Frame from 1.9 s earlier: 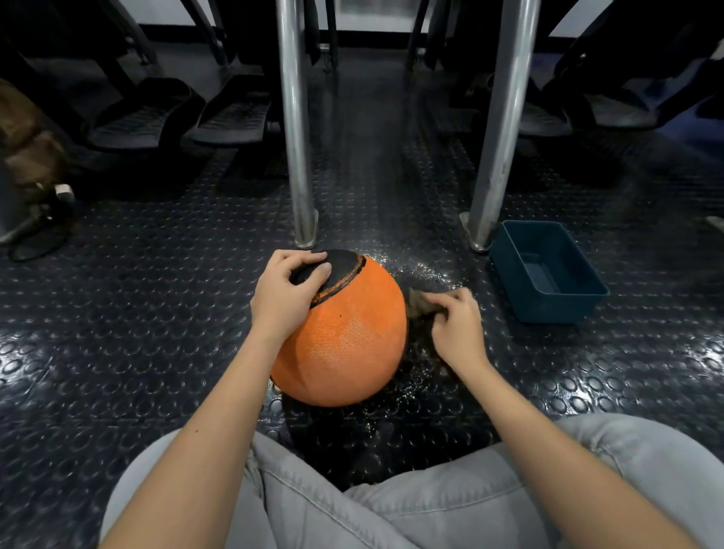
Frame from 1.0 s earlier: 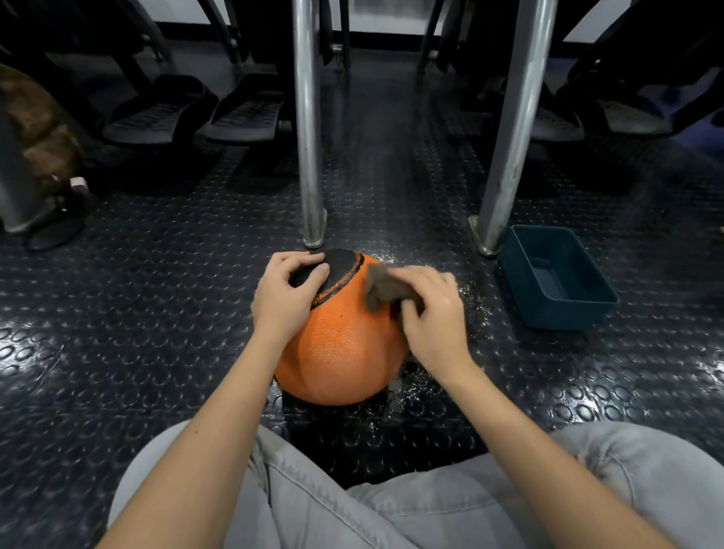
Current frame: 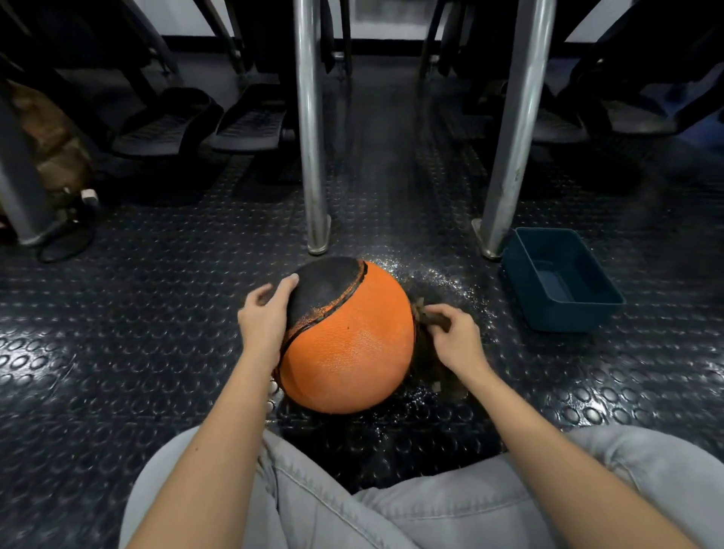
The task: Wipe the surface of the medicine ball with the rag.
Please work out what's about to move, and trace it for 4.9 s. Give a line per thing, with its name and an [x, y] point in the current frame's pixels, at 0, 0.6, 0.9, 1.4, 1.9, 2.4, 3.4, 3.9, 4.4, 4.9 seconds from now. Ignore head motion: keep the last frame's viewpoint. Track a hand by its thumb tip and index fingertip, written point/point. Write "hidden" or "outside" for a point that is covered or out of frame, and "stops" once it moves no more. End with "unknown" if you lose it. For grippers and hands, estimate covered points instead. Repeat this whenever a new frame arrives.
orange and black medicine ball: [345, 335] [386, 331] [400, 331] [375, 332] [389, 341] [395, 344] [394, 346] [396, 345] [397, 349] [388, 344]
dark olive rag: [433, 334] [470, 314] [462, 290] [444, 277] [421, 295] [473, 305] [439, 301] [482, 322] [468, 297] [443, 312]
left hand: [303, 269]/[283, 287] [317, 273]/[330, 305] [339, 277]/[342, 271] [350, 272]/[349, 260] [401, 295]/[397, 272] [409, 302]/[401, 274] [407, 303]/[401, 277] [408, 301]/[402, 275] [406, 307]/[402, 279] [400, 298]/[398, 274]
right hand: [434, 327]/[420, 310] [468, 307]/[453, 290] [475, 291]/[453, 271] [472, 275]/[445, 243] [457, 291]/[425, 278] [501, 299]/[463, 287] [478, 302]/[439, 292] [499, 309]/[465, 293] [479, 296]/[450, 274] [453, 301]/[428, 289]

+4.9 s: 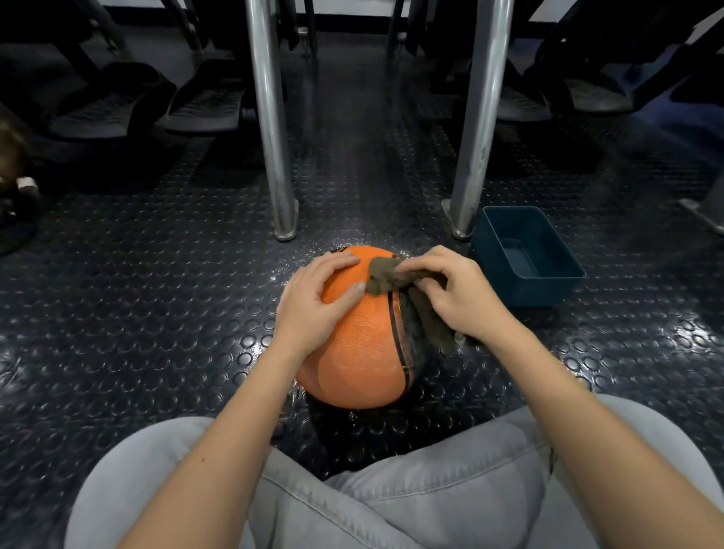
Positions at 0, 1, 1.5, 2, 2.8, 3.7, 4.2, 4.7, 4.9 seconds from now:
orange and black medicine ball: [354, 327] [354, 330] [360, 326] [369, 331] [372, 334] [347, 320] [349, 319] [353, 324] [356, 323]
dark olive rag: [409, 292] [414, 296] [435, 294] [432, 279] [443, 294] [423, 287] [394, 287] [420, 285] [406, 279]
left hand: [364, 280]/[362, 255] [363, 284]/[359, 258] [361, 284]/[355, 257] [382, 298]/[376, 268] [377, 300]/[372, 270] [329, 274]/[324, 253] [339, 275]/[332, 252] [352, 284]/[344, 258] [361, 283]/[352, 258]
right hand: [420, 280]/[394, 270] [430, 287]/[401, 282] [442, 275]/[418, 264] [437, 262]/[412, 251] [443, 283]/[418, 275] [430, 279]/[414, 263] [411, 271]/[385, 258] [431, 271]/[410, 255] [423, 275]/[403, 260]

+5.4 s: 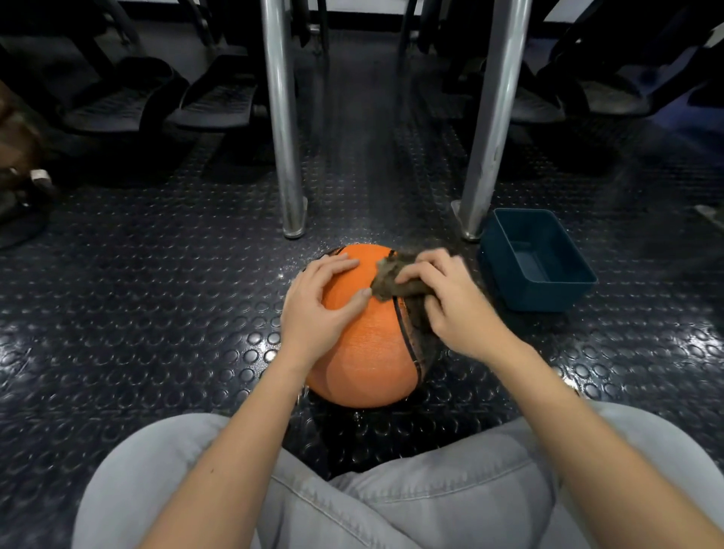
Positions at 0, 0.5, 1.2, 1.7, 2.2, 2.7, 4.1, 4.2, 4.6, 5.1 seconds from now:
orange and black medicine ball: [363, 325] [364, 325] [359, 323] [364, 322] [362, 323] [370, 328] [361, 343] [366, 342] [369, 346] [365, 335]
dark olive rag: [403, 285] [441, 290] [411, 287] [442, 279] [411, 264] [418, 273] [406, 308] [428, 306] [430, 308] [407, 320]
left hand: [372, 286]/[362, 258] [370, 284]/[360, 256] [361, 280]/[352, 255] [364, 279]/[354, 254] [362, 279]/[352, 254] [400, 339]/[377, 259] [372, 328]/[354, 261] [376, 327]/[358, 261] [377, 332]/[365, 266] [350, 278]/[347, 250]
right hand: [436, 288]/[407, 269] [450, 277]/[428, 266] [436, 275]/[401, 262] [470, 270]/[439, 249] [441, 269]/[408, 249] [428, 269]/[409, 248] [417, 294]/[390, 284] [439, 281]/[413, 270] [440, 283]/[417, 271] [413, 299]/[388, 287]

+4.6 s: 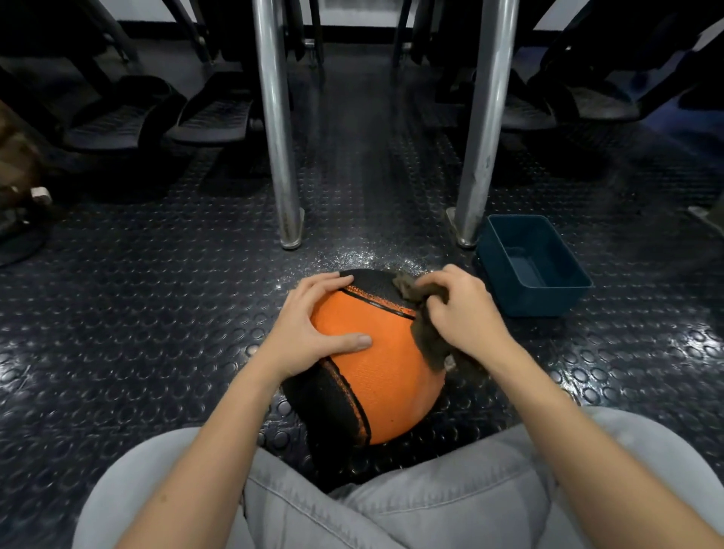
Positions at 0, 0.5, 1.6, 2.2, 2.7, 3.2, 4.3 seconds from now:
orange and black medicine ball: [363, 357] [360, 346] [348, 350] [354, 355] [354, 356] [351, 352] [343, 339]
dark olive rag: [424, 317] [401, 330] [365, 313] [414, 295] [407, 307] [376, 322] [380, 325]
left hand: [371, 343]/[358, 277] [344, 289]/[340, 262] [340, 290]/[335, 278] [359, 306]/[358, 288] [348, 297]/[356, 286] [343, 286]/[350, 280] [343, 278]/[348, 255]
right hand: [433, 293]/[411, 281] [407, 309]/[382, 298] [407, 310]/[364, 313] [434, 290]/[395, 279] [421, 291]/[382, 286] [411, 318]/[367, 325] [411, 319]/[372, 318]

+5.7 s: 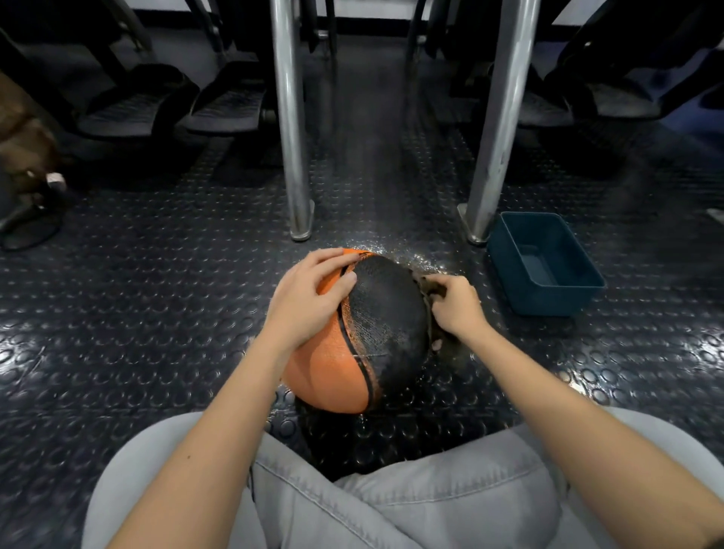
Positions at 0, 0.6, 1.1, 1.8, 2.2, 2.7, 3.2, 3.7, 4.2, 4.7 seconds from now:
orange and black medicine ball: [355, 331] [337, 321] [345, 317] [348, 322] stops
dark olive rag: [434, 311] [399, 328] [432, 300] [410, 285] [402, 284] [398, 306] [399, 289] [371, 304] [399, 289] [408, 278]
left hand: [355, 269]/[364, 251] [331, 251]/[338, 239] [341, 243]/[342, 228] [366, 318]/[363, 248] [372, 312]/[362, 244] [369, 317]/[359, 248] [383, 315]/[365, 244] [375, 322]/[362, 247] [381, 316]/[361, 245] [383, 328]/[369, 248]
right hand: [440, 295]/[420, 277] [424, 321]/[384, 309] [443, 277]/[421, 252] [429, 286]/[406, 267] [428, 293]/[398, 273] [427, 302]/[393, 287] [434, 285]/[396, 270] [398, 307]/[364, 303] [433, 287]/[394, 270] [437, 276]/[405, 254]

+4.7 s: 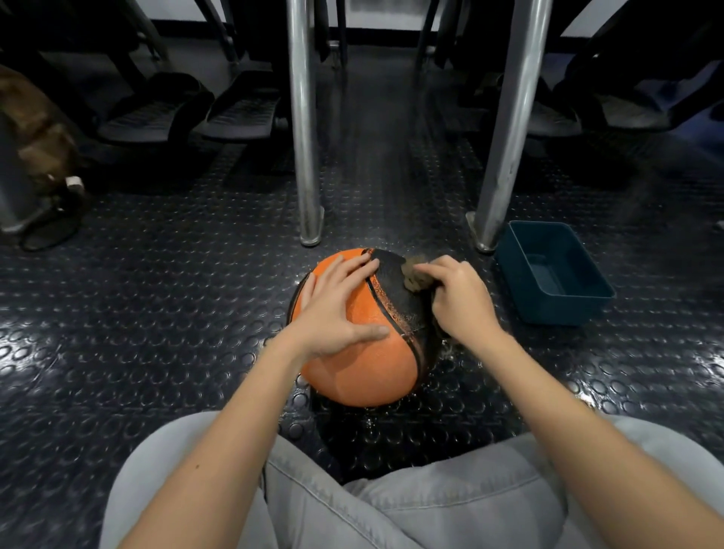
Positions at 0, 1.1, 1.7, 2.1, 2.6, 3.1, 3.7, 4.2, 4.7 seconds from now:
orange and black medicine ball: [363, 327] [378, 323] [355, 323] [360, 321] [361, 323] [361, 327] [362, 309] stops
dark olive rag: [420, 285] [451, 296] [421, 313] [467, 268] [432, 309] [444, 299] [413, 299] [439, 309] [444, 311]
left hand: [395, 333]/[382, 255] [420, 320]/[410, 250] [372, 305]/[360, 250] [378, 295]/[372, 255] [383, 293]/[374, 260] [368, 292]/[351, 252] [345, 257]/[367, 250] [389, 278]/[377, 248] [384, 279]/[370, 248]
right hand: [448, 284]/[417, 262] [471, 289]/[437, 264] [440, 308]/[412, 281] [482, 252]/[481, 223] [442, 294]/[427, 275] [458, 274]/[450, 251] [428, 294]/[410, 274] [453, 295]/[434, 278] [451, 293]/[432, 275]

